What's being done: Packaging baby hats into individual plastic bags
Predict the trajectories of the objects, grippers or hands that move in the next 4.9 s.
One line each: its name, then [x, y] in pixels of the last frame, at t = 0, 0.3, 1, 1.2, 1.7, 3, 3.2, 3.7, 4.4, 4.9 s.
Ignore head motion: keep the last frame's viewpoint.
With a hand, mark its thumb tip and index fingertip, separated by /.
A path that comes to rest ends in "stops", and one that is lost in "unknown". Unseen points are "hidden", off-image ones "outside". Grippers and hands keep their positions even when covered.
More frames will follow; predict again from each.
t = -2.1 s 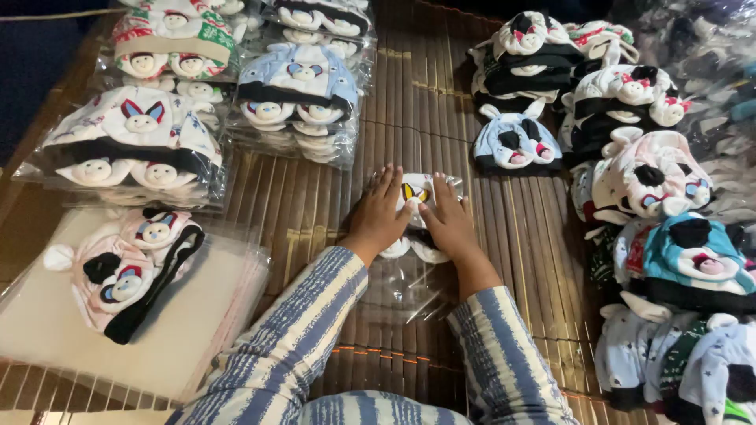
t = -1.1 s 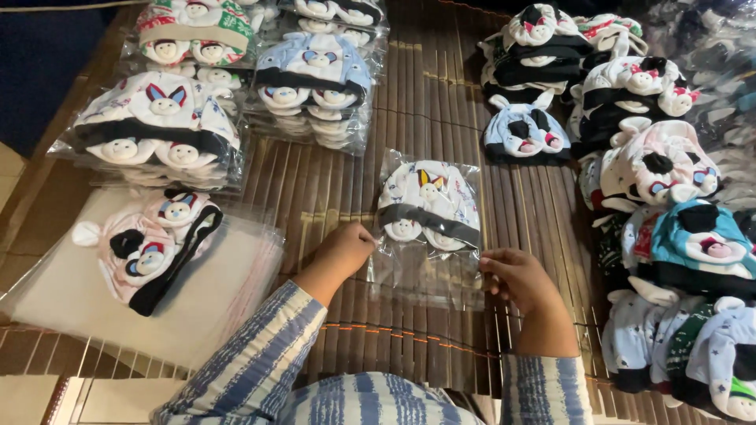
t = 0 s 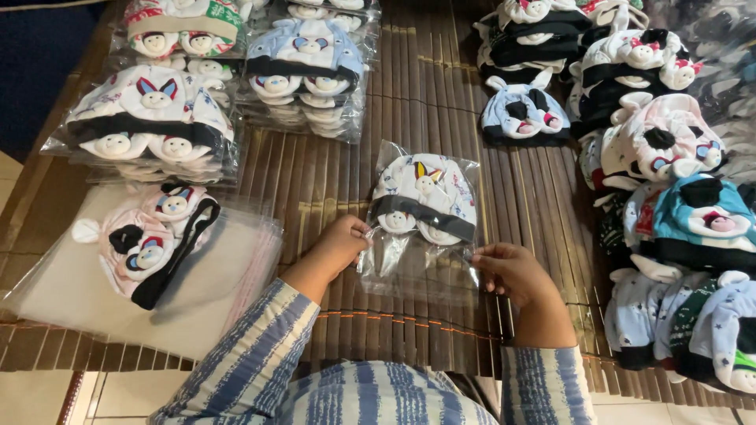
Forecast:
bagged white hat with yellow-eared bunny: [423, 203] [422, 202] [419, 203] [413, 214] [414, 216] [417, 214] [420, 216] [418, 218] stops
left hand: [370, 242]/[368, 233] [369, 238]/[369, 229] [352, 232]/[363, 213] [344, 251]/[359, 231] [356, 250]/[346, 233] [361, 247]/[353, 221] [390, 246]/[393, 199] [407, 269]/[413, 210] [414, 209]/[419, 174] [411, 211]/[416, 179]
right hand: [477, 259]/[478, 255] [478, 261]/[478, 251] [482, 252]/[489, 224] [473, 269]/[474, 242] [466, 274]/[474, 255] [469, 262]/[473, 257] [449, 241]/[466, 211] [427, 258]/[425, 214] [421, 205]/[424, 178] [418, 207]/[421, 180]

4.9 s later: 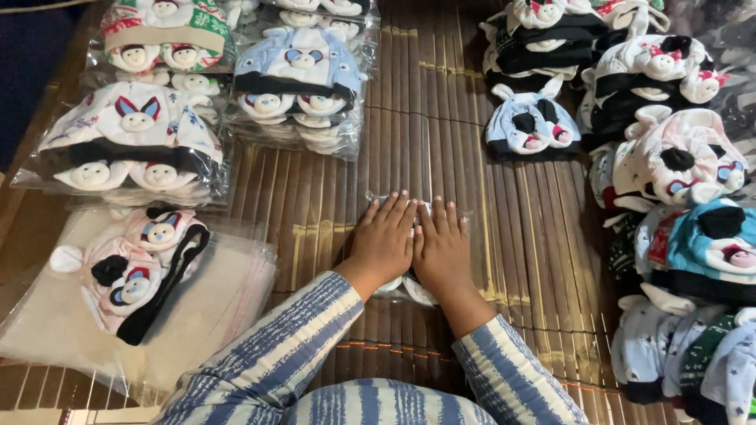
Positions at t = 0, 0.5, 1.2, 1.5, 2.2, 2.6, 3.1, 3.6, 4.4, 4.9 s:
bagged white hat with yellow-eared bunny: [413, 247] [412, 249] [411, 253] [403, 254] [403, 269] [403, 282] [406, 275] [403, 260] [434, 154] [439, 67]
left hand: [410, 236]/[415, 201] [409, 237]/[413, 202] [391, 204]/[395, 179] [356, 214]/[363, 202] [341, 232]/[389, 250] [351, 240]/[386, 252] [375, 266]/[376, 240] [361, 256]/[364, 227] [405, 150]/[397, 132] [409, 60]/[400, 21]
right hand: [417, 231]/[420, 203] [416, 231]/[420, 204] [443, 218]/[442, 191] [379, 307]/[385, 241] [388, 316]/[388, 255] [385, 349]/[382, 288] [448, 281]/[470, 244] [461, 264]/[458, 252] [486, 245]/[502, 224] [475, 252]/[485, 229]

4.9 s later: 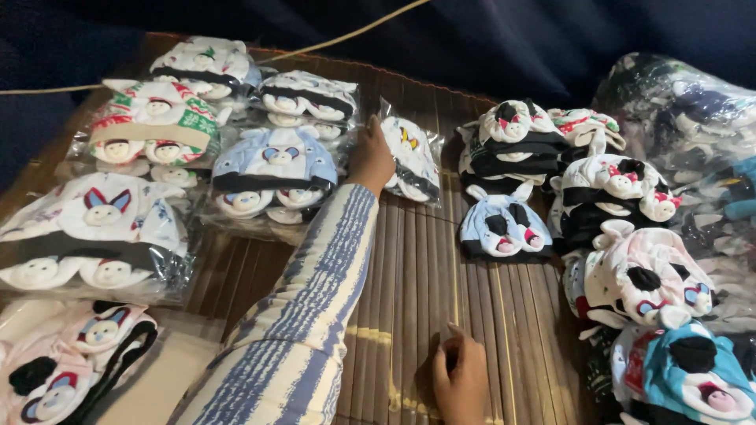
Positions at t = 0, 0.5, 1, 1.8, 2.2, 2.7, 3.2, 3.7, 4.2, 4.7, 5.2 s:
bagged white hat with yellow-eared bunny: [408, 159] [394, 157] [395, 150] [390, 155] stops
light blue hat with white ears: [504, 228] [504, 228] [504, 228] [504, 228] [500, 225] [491, 221] [410, 295] [366, 353] [359, 365] stops
light blue bootie with black cuff: [500, 234] [500, 234] [500, 234] [500, 234] [500, 234] [485, 223] [390, 306] [349, 388] [290, 328] [281, 328] [276, 328]
light blue bootie with black cuff: [527, 227] [527, 227] [527, 227] [527, 227] [523, 225] [517, 224] [430, 300] [388, 353] [418, 342] [446, 335] [444, 331]
left hand: [379, 150]/[371, 117] [408, 191]/[411, 163] [402, 182]/[405, 165] [396, 320]/[399, 284] [395, 320]/[398, 285] [394, 318]/[397, 283] [371, 311]/[383, 271] [340, 412]/[361, 364] [266, 339]/[273, 304] [273, 372]/[287, 335] [359, 410]/[375, 378]
right hand: [441, 352]/[452, 327] [438, 353]/[444, 330] [438, 350]/[442, 329] [443, 337]/[446, 328] [505, 271]/[504, 231] [491, 249]/[495, 225] [392, 332]/[394, 302] [367, 410]/[359, 374] [437, 357]/[432, 347] [434, 374]/[427, 351] [432, 369]/[427, 347]

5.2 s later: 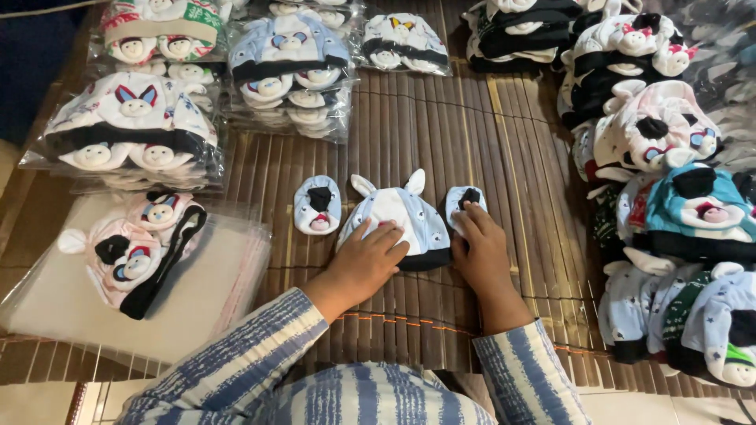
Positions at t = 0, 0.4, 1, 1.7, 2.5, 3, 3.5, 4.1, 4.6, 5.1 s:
light blue hat with white ears: [393, 228] [395, 229] [406, 227] [404, 215] [400, 216] [409, 218] [421, 216] [406, 187] stops
light blue bootie with black cuff: [318, 204] [318, 204] [318, 204] [318, 204] [318, 204] [314, 199] [361, 185] [409, 209] [395, 219] hidden
light blue bootie with black cuff: [465, 205] [468, 205] [471, 213] [444, 233] [417, 254] [424, 231] stops
left hand: [396, 271]/[407, 243] [389, 258]/[405, 238] [404, 217]/[409, 209] [409, 214]/[418, 203] [396, 248]/[410, 225] [412, 251]/[418, 229] [388, 245]/[400, 234] [384, 212]/[395, 191] [396, 196]/[396, 186] [391, 204]/[399, 189]
right hand: [457, 233]/[452, 212] [462, 232]/[455, 214] [475, 240]/[480, 218] [414, 258]/[412, 250] [433, 269]/[421, 245] [311, 237]/[290, 199] [377, 194]/[369, 172] [415, 238]/[403, 210] [397, 236]/[384, 212] [379, 230]/[383, 222]

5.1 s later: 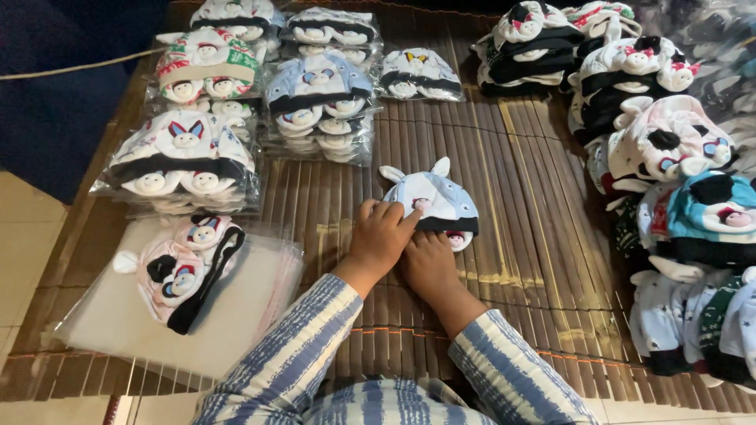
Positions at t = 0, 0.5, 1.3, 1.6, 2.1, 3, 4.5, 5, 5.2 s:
clear plastic bag: hidden hidden hidden hidden hidden hidden [263, 306] [288, 308] [327, 294]
left hand: [413, 223]/[420, 209] [389, 236]/[396, 222] [391, 233]/[405, 220] [395, 233]/[404, 218] [385, 231]/[401, 217] [389, 239]/[406, 222] [256, 303]/[250, 300] [255, 304]/[244, 273] [273, 302]/[255, 269]
right hand: [401, 249]/[405, 241] [404, 253]/[406, 239] [459, 251]/[447, 242] [448, 251]/[444, 235] [410, 249]/[408, 246] [417, 243]/[419, 205] [271, 301]/[249, 265] [321, 262]/[302, 268] [381, 242]/[360, 247]

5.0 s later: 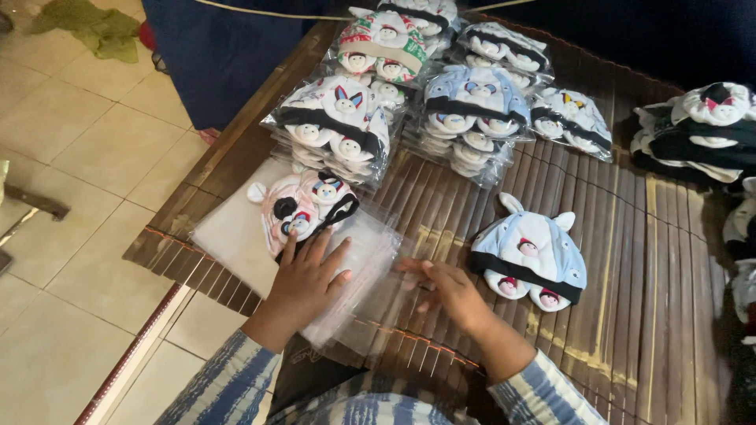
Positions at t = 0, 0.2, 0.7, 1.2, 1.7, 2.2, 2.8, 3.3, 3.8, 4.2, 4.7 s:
light blue hat with white ears: [529, 251] [529, 251] [529, 251] [529, 247] [531, 251] [595, 303] [594, 298] [600, 288] [603, 283] [598, 289] [599, 288]
light blue bootie with black cuff: [507, 284] [507, 284] [507, 284] [507, 284] [507, 284] [581, 344] [580, 343] hidden hidden hidden hidden
light blue bootie with black cuff: [549, 299] [549, 299] [549, 299] [549, 299] [549, 299] [625, 359] [610, 353] hidden hidden hidden hidden
clear plastic bag: [369, 289] [410, 293] [443, 294] [432, 251] [438, 246] [453, 257] [446, 257] [446, 257] [446, 257] [446, 257] [440, 265]
left hand: [347, 274]/[348, 242] [362, 279]/[360, 242] [435, 281]/[425, 242] [447, 253]/[432, 221] [455, 262]/[451, 223] [439, 260]/[463, 232] [559, 294]/[546, 261] [586, 302]/[594, 266] [585, 293]/[588, 276] [534, 320]/[547, 293] [410, 331]/[416, 310]
right hand: [425, 262]/[401, 259] [490, 269]/[463, 264] [530, 338]/[510, 316] [567, 270]/[595, 277] [567, 275]/[588, 271] [637, 325]/[658, 323] [595, 315]/[636, 320] [608, 311]/[649, 299] [565, 315]/[608, 290] [581, 314]/[604, 293] [580, 313]/[593, 284]

